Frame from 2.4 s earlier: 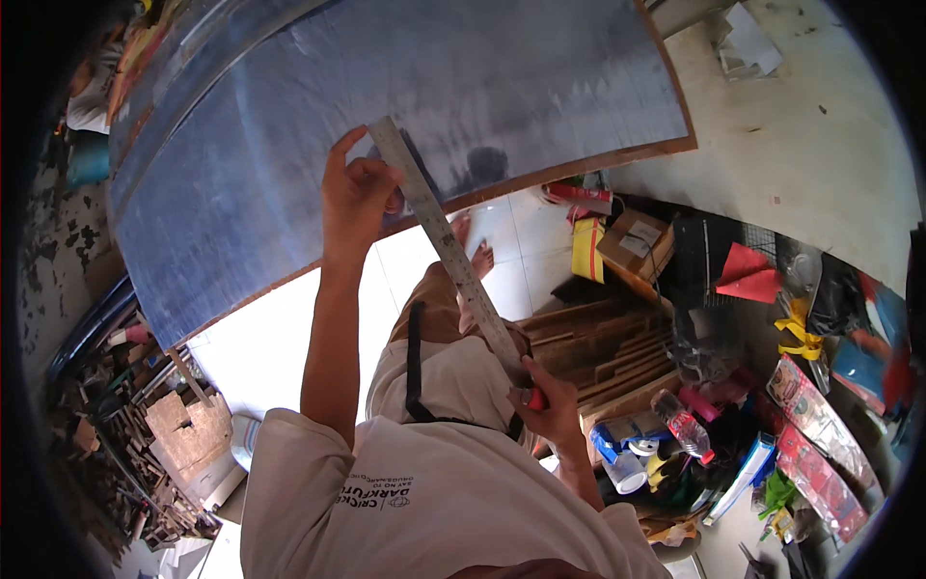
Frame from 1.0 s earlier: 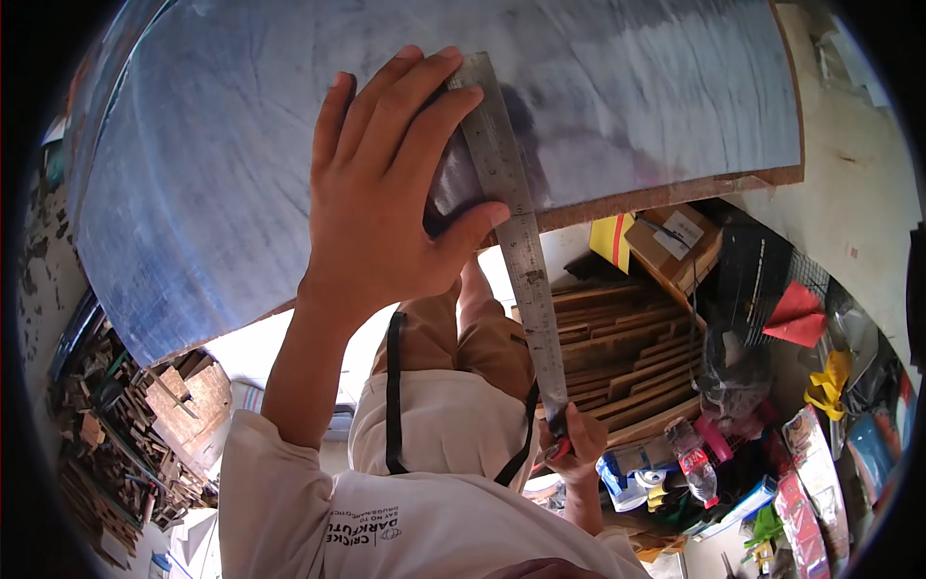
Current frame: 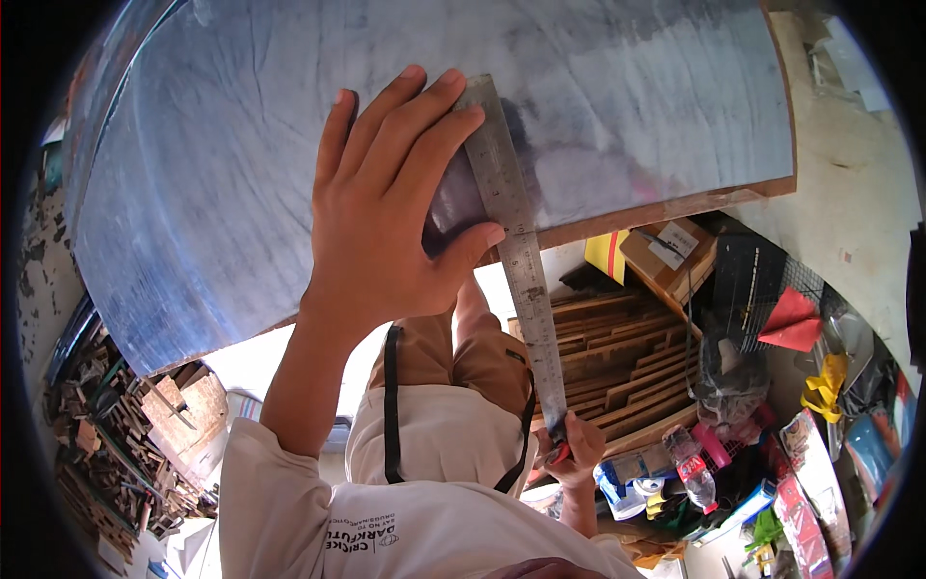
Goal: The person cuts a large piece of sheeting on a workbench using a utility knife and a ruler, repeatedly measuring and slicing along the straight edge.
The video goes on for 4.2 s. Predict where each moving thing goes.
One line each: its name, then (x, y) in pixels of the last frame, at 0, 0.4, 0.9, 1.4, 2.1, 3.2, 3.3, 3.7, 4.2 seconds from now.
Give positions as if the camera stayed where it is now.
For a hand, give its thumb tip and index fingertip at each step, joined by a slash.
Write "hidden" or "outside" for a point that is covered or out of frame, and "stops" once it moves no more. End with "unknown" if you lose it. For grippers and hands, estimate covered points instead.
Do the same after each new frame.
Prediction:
steel ruler: (534, 310) (535, 310) (535, 311) (539, 319) (546, 330) (544, 337) stops
red utility knife: (558, 450) (559, 449) (559, 448) (559, 437) (562, 416) (557, 408) stops
left hand: (503, 225)/(474, 116) (510, 226)/(477, 116) (511, 226)/(477, 116) (503, 224)/(479, 117) (501, 210)/(475, 97) (422, 174)/(442, 67) (411, 177)/(425, 57) (409, 176)/(420, 49) (418, 174)/(445, 64)
right hand: (541, 428)/(569, 409) (540, 429)/(568, 409) (540, 429)/(568, 408) (541, 422)/(567, 399) (546, 405)/(571, 380) stops

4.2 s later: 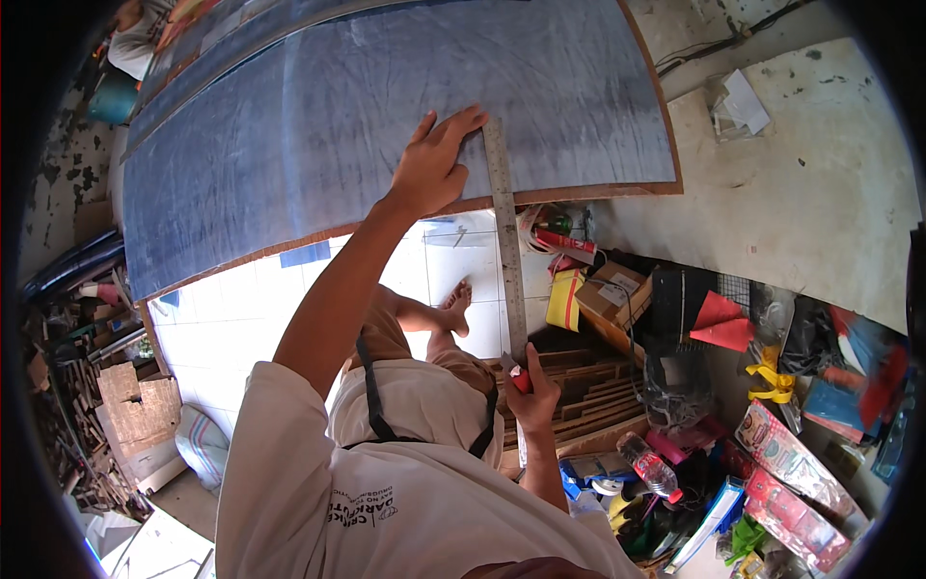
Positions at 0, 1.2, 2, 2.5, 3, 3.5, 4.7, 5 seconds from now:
steel ruler: (512, 291) (512, 291) (510, 289) (510, 283) (509, 273) stops
left hand: (453, 166)/(480, 112) (491, 195)/(496, 136) (491, 194)/(494, 137) (487, 201)/(496, 141) (496, 206)/(494, 143) (495, 207)/(494, 144) (487, 206)/(495, 145) (486, 206)/(494, 145)

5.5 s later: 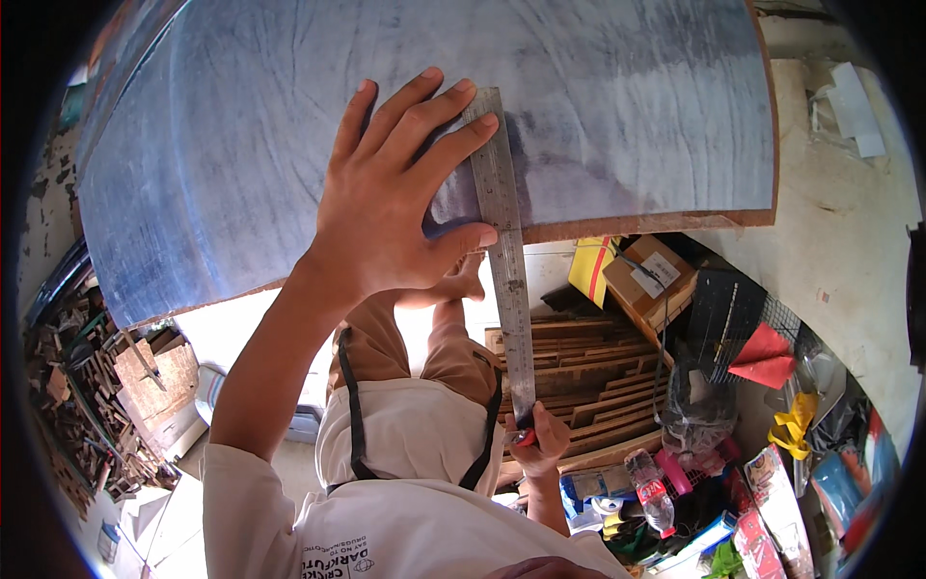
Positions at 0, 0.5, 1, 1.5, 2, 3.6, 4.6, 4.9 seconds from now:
steel ruler: (514, 313) (515, 314) (516, 325) (515, 330) (514, 323) (519, 338) (518, 337) (513, 335)
red utility knife: (525, 436) (524, 427) (524, 412) (519, 406) (520, 399) (608, 374) (582, 238) (622, 218)
left hand: (480, 230)/(492, 130) (490, 226)/(491, 120) (493, 215)/(490, 110) (493, 209)/(487, 100) (496, 207)/(489, 97) (497, 213)/(484, 103) (497, 219)/(489, 110) (495, 220)/(484, 111)
right hand: (510, 416)/(537, 400) (511, 413)/(535, 394) (508, 400)/(537, 380) (505, 399)/(536, 375) (504, 394)/(535, 370) (599, 373)/(611, 347) (552, 271)/(600, 210) (581, 244)/(603, 217)

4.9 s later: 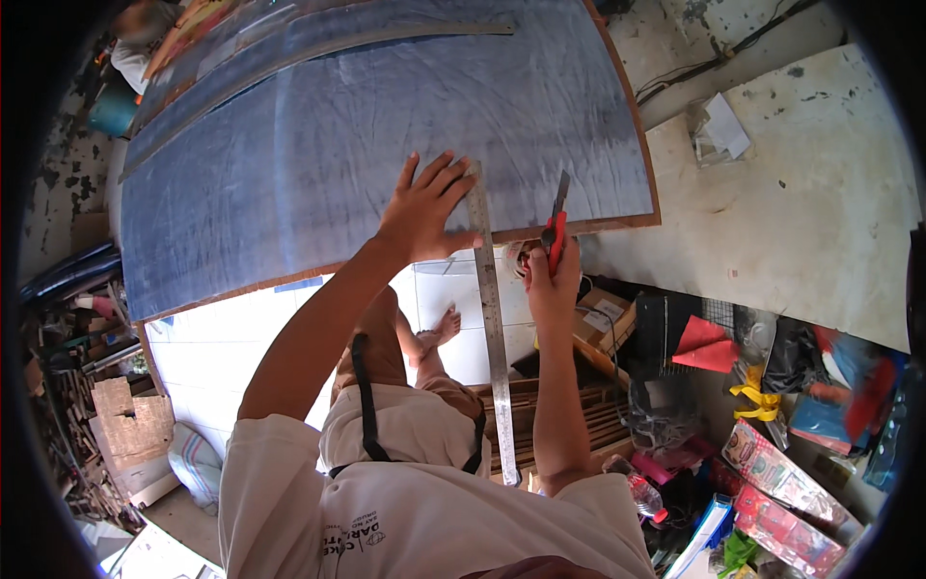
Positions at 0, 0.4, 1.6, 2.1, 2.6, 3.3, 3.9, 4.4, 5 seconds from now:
red utility knife: (554, 236) (529, 289) (521, 207) (499, 205) (491, 203) (500, 243) (503, 275) (501, 204) (494, 200)
right hand: (530, 254)/(543, 239) (503, 300)/(518, 295) (522, 239)/(528, 196) (503, 238)/(507, 193) (492, 240)/(500, 194) (502, 290)/(504, 236) (506, 324)/(508, 268) (501, 248)/(509, 195) (486, 241)/(501, 188)

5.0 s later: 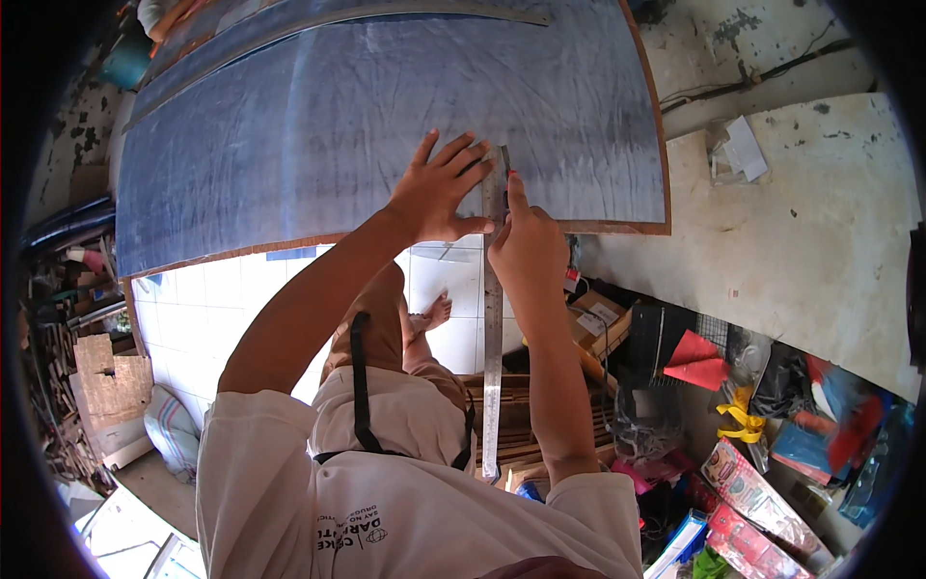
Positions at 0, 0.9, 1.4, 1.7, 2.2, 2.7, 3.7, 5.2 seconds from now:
red utility knife: (508, 187) (505, 197) (507, 260) (523, 253) (509, 187) (506, 185) (521, 267) (508, 198)
right hand: (494, 228)/(516, 176) (498, 239)/(515, 191) (503, 314)/(513, 254) (515, 295)/(530, 237) (510, 219)/(519, 178) (493, 225)/(513, 174) (523, 302)/(529, 249) (502, 246)/(512, 194)

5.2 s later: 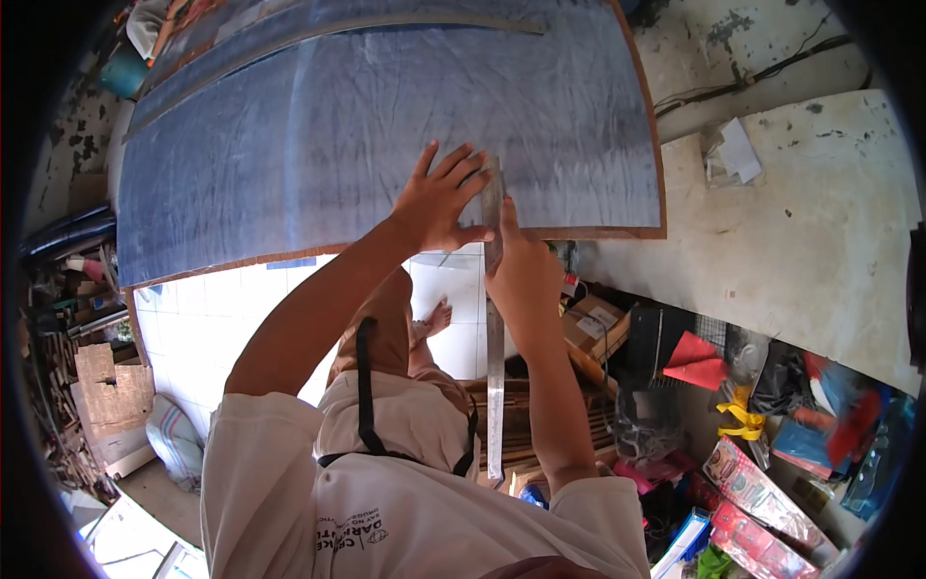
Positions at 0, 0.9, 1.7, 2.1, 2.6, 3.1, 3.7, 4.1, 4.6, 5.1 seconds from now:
steel ruler: (495, 316) (494, 318) (494, 317) (493, 318) (492, 319) (501, 318) (424, 289) (276, 199) (284, 152) (280, 192)
red utility knife: (506, 206) (525, 216) (502, 192) (505, 244) (560, 320) (537, 364) (533, 319) (268, 134) (226, 113) (241, 108)
left hand: (488, 234)/(486, 173) (487, 232)/(484, 168) (484, 231)/(485, 170) (485, 233)/(484, 172) (484, 234)/(482, 169) (490, 230)/(488, 167) (280, 185)/(291, 177) (143, 239)/(150, 236) (147, 206)/(155, 205) (138, 227)/(142, 224)
right hand: (502, 253)/(511, 202) (524, 262)/(534, 206) (492, 238)/(508, 188) (505, 296)/(512, 235) (533, 344)/(549, 325) (508, 381)/(521, 366) (514, 349)/(525, 327) (274, 150)/(270, 127) (232, 134)/(242, 110) (251, 119)/(256, 101)

